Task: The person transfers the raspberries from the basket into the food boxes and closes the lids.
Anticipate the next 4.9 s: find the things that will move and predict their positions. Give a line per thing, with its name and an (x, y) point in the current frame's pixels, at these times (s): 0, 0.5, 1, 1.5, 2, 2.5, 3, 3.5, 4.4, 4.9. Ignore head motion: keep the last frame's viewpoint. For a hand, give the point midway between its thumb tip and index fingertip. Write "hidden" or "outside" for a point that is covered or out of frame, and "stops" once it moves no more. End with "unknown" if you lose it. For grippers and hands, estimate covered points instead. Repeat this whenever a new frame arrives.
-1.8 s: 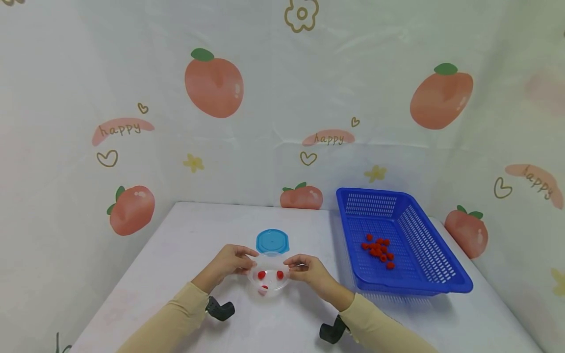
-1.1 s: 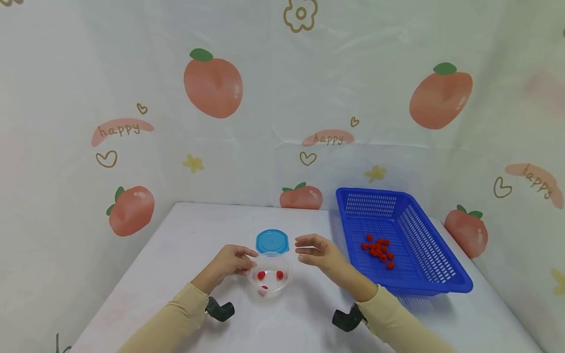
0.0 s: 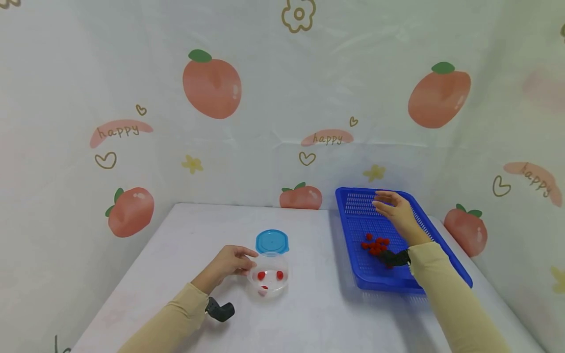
red raspberry: (390, 256) (390, 256) (390, 256) (390, 256) (389, 256) (389, 255) (385, 230) (380, 203) (331, 212) (302, 245)
right hand: (373, 198) (382, 224) (391, 245) (394, 256) (391, 259) (392, 259) (383, 234) (378, 205) (329, 215) (299, 249)

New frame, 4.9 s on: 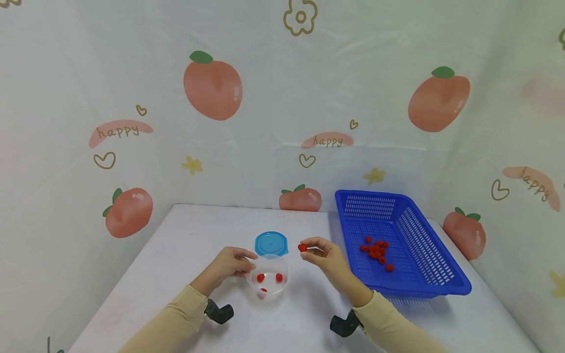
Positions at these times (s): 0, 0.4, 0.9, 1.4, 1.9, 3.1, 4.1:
red raspberry: (302, 247) (292, 266) (289, 271) (287, 273) (265, 283) stops
right hand: (298, 251) (288, 270) (284, 275) (283, 276) (285, 277) (284, 272) (314, 237)

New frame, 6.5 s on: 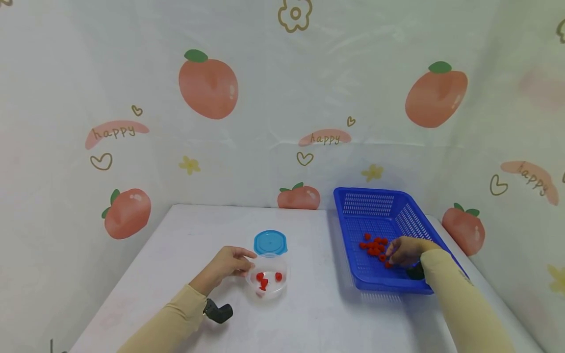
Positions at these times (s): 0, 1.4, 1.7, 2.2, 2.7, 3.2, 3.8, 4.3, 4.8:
red raspberry: (388, 264) (383, 235) (376, 225) (360, 212) (330, 220) (304, 243) (288, 265) (287, 267) (286, 269)
right hand: (390, 263) (380, 240) (375, 229) (358, 217) (329, 224) (300, 248) (284, 269) stops

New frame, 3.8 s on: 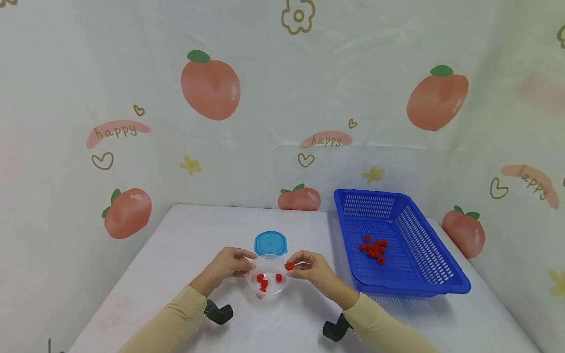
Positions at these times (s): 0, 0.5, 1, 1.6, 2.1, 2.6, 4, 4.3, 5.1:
red raspberry: (290, 266) (288, 268) (287, 270) (287, 270) (287, 269) (287, 271) (279, 284) stops
right hand: (285, 270) (283, 273) (282, 274) (282, 274) (282, 273) (282, 273) (292, 261) (315, 237) (375, 210)

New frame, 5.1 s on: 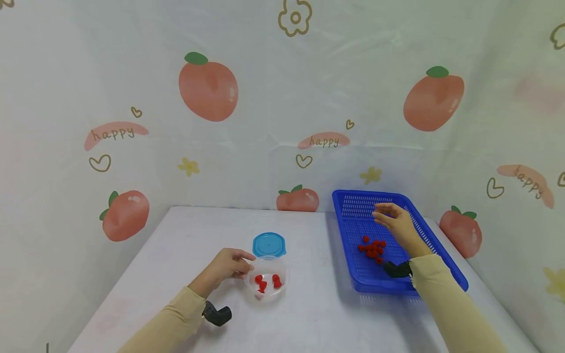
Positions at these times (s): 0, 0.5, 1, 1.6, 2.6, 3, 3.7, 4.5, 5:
red raspberry: (380, 252) (380, 252) (380, 252) (380, 251) (381, 252) (378, 237) (374, 212) (345, 216) (312, 239)
right hand: (373, 211) (377, 228) (383, 247) (383, 255) (384, 258) (378, 241) (372, 213) (344, 217) (309, 241)

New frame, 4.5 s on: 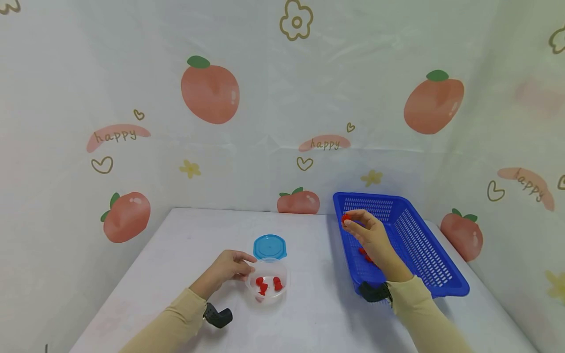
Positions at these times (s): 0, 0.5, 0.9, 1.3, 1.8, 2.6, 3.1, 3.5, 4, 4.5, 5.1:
red raspberry: (346, 218) (313, 241) (292, 261) (284, 270) (283, 271) (282, 273) (267, 294) stops
right hand: (345, 219) (310, 243) (288, 264) (280, 273) (279, 275) (278, 276) (279, 277) (280, 277) (282, 277) (292, 260) (327, 221)

